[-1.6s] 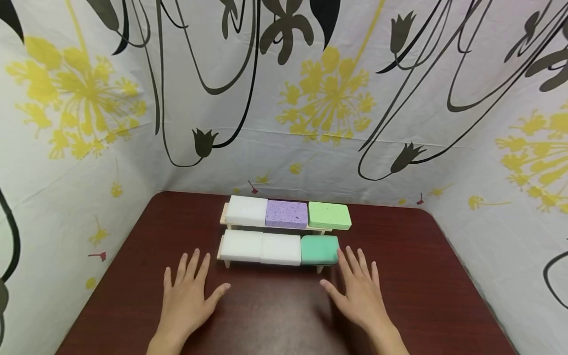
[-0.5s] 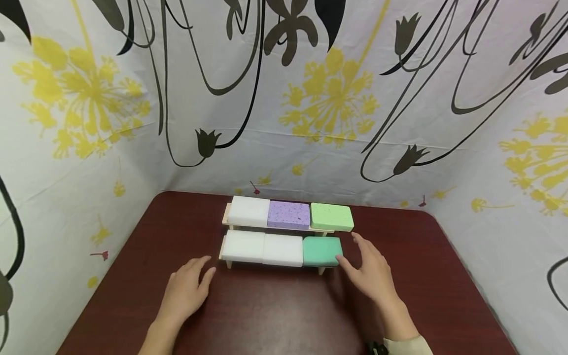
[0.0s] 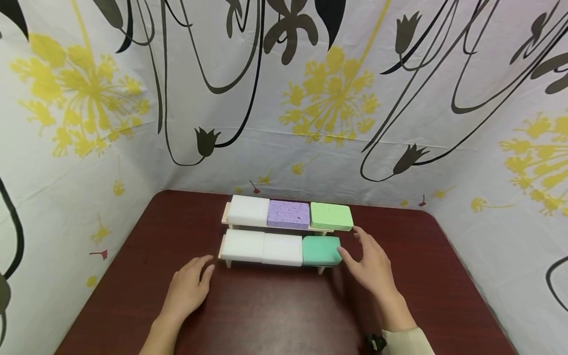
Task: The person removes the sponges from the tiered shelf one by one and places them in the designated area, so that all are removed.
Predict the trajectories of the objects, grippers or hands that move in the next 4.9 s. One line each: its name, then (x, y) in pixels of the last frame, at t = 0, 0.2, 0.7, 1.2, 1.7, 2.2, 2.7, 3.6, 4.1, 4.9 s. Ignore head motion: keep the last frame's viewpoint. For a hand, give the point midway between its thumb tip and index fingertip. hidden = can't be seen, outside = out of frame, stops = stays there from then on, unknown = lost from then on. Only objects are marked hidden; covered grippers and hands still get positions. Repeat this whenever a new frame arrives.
right hand: (352, 238) (352, 237) (352, 232) (350, 228) (350, 225) (350, 224) (348, 223) (350, 214) (346, 215) (343, 216)

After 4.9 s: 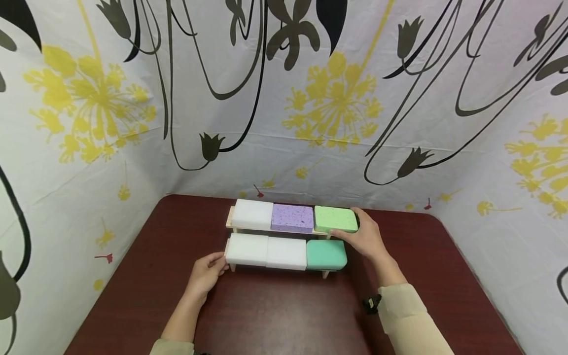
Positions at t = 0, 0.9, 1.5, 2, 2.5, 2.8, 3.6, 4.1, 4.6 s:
light green sponge: (335, 219) (349, 219) (358, 221) (363, 222) (363, 226) (362, 230) (356, 242) stops
right hand: (347, 219) (360, 218) (369, 220) (373, 221) (374, 224) (373, 228) (365, 240) (365, 242) (368, 232)

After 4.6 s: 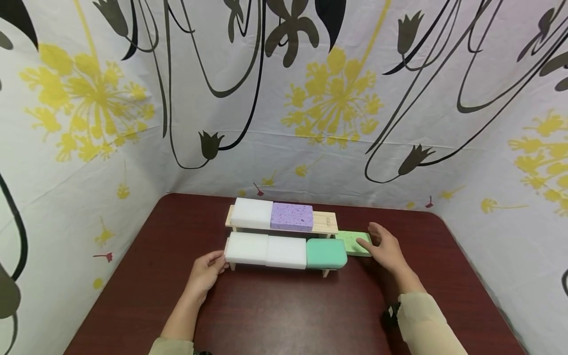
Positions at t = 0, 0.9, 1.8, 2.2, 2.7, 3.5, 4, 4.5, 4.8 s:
purple speckled sponge: (292, 216) (292, 216) (292, 216) (292, 216) (292, 216) (292, 216) (292, 216) (297, 215) (305, 215)
right hand: (368, 231) (353, 216) (333, 214) (328, 215) (322, 214) (312, 217) (307, 217) (311, 217) (319, 216)

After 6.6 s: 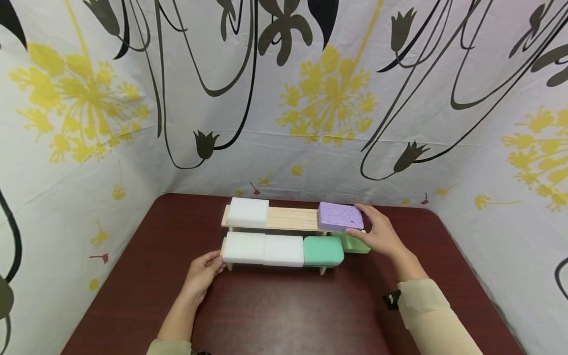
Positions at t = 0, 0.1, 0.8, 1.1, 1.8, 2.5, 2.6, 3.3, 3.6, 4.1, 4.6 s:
purple speckled sponge: (341, 217) (343, 217) (354, 221) (360, 223) (370, 225) (380, 230) (381, 231) (389, 233) (393, 232) (389, 237) (386, 239)
right hand: (356, 218) (357, 219) (368, 222) (374, 225) (384, 228) (394, 233) (395, 233) (404, 236) (406, 237) (402, 241) (407, 240)

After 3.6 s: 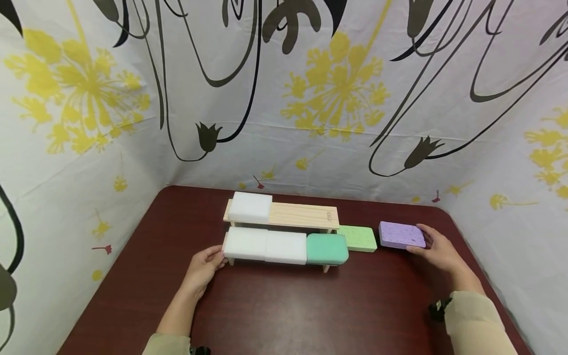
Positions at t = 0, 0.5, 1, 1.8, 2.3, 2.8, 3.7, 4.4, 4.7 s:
purple speckled sponge: (402, 235) (397, 240) (393, 242) stops
right hand: (415, 237) (411, 241) (416, 240) (395, 226) (385, 223) (369, 219) (338, 214) (307, 216) (301, 215)

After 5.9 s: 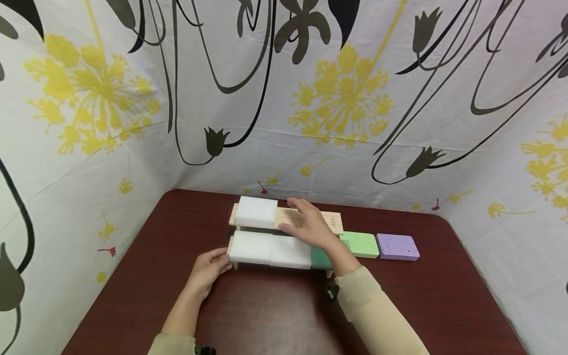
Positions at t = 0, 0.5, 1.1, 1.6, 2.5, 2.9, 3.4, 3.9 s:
white sponge: (257, 211) (257, 211) (257, 211) (256, 212) (269, 213) (274, 214) (287, 217) (297, 219)
right hand: (288, 213) (280, 212) (277, 210) (272, 210) (285, 212) (292, 213) (304, 216) (313, 220)

